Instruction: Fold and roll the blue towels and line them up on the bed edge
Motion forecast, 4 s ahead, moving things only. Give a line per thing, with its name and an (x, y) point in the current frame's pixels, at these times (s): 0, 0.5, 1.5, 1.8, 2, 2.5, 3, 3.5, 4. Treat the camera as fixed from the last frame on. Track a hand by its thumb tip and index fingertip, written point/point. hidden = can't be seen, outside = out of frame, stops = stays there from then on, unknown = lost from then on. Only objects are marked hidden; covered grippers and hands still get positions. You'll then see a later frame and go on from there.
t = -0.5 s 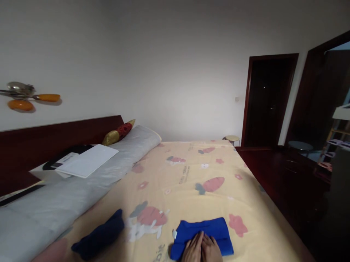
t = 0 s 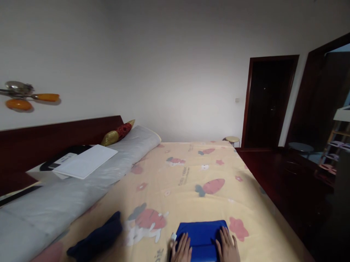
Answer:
royal blue towel: (202, 241) (202, 238) (202, 245) (202, 245) (201, 241) (201, 254) (201, 255) (201, 254) (202, 251)
left hand: (189, 249)/(191, 238) (185, 261)/(193, 244) (185, 257)/(186, 241) unknown
right hand: (218, 243)/(216, 234) (223, 256)/(217, 244) (224, 257)/(218, 239) (226, 257)/(220, 246) (222, 254)/(217, 241) (210, 254)/(204, 243) outside/(200, 242) outside/(214, 242) (227, 258)/(218, 240)

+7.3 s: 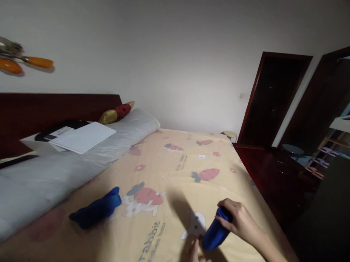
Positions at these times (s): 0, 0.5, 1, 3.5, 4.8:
royal blue towel: (217, 230) (264, 237) (260, 184) (263, 222) (263, 222)
lighter blue towel: (97, 208) (97, 208) (97, 208) (139, 196) (199, 233)
right hand: (219, 218)/(217, 210) (262, 213)/(262, 209) (265, 185)/(264, 179) (235, 239)/(231, 231) (210, 238)/(208, 216)

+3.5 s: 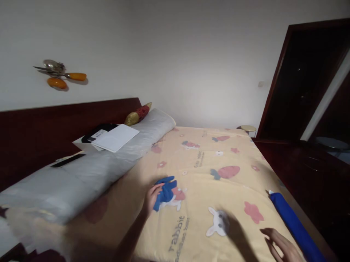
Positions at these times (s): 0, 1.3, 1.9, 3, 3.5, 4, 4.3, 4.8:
lighter blue towel: (165, 191) (228, 236) (237, 252) (230, 221) (235, 230) (231, 241) (228, 203) (221, 238)
left hand: (162, 186)/(164, 185) (226, 231)/(221, 235) (234, 247)/(234, 255) (189, 198)/(188, 199) (164, 200)/(161, 196) (162, 204)/(158, 204) (149, 194)/(148, 192) (145, 201)/(144, 198)
right hand: (267, 244)/(261, 234) (242, 242)/(236, 217) (234, 240)/(238, 250) (278, 211)/(279, 216) (327, 213)/(320, 213) (309, 215)/(304, 214) (320, 211)/(317, 206) (310, 222)/(306, 223)

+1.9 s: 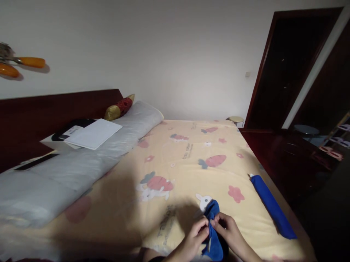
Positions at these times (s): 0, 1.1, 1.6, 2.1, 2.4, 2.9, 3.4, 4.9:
lighter blue towel: (213, 230) (208, 205) (210, 211) (209, 221) (207, 189) (200, 219) (201, 183) (202, 206)
left hand: (211, 226)/(212, 233) (170, 189)/(170, 189) (143, 193)/(140, 189) (142, 197)/(140, 197) (128, 188)/(128, 186) (124, 195)/(124, 192) (141, 159)/(142, 162) (130, 227)/(135, 228)
right hand: (211, 220)/(216, 228) (251, 191)/(251, 195) (288, 188)/(283, 189) (276, 192)/(274, 191) (284, 188)/(284, 184) (276, 198)/(274, 199) (264, 163)/(263, 167) (272, 235)/(267, 235)

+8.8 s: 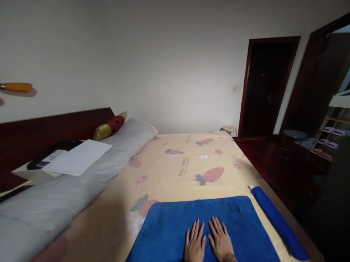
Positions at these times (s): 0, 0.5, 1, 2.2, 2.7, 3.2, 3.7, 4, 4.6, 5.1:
left hand: (202, 236)/(202, 222) (153, 247)/(151, 233) (198, 227)/(203, 213) (154, 209)/(154, 200) (201, 227)/(205, 214) unknown
right hand: (210, 234)/(210, 220) (242, 233)/(244, 219) (203, 230)/(201, 215) (241, 206)/(245, 199) (203, 230)/(201, 216) (251, 234)/(252, 218) (231, 224)/(229, 209) (205, 244)/(201, 228) (242, 241)/(238, 224) (239, 237)/(231, 222)

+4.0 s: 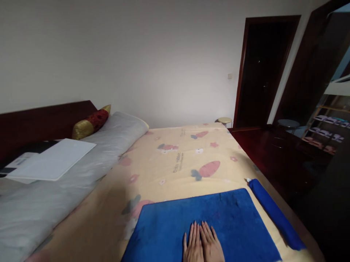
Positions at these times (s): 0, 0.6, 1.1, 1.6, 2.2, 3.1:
left hand: (200, 245)/(201, 226) (151, 249)/(147, 235) (164, 236)/(163, 222) (194, 216)/(198, 202) (175, 210)/(172, 201) (179, 208)/(177, 198)
right hand: (203, 243)/(198, 227) (240, 237)/(236, 220) (237, 232)/(229, 219) (197, 215)/(195, 204) (219, 204)/(222, 193) (218, 201)/(219, 191)

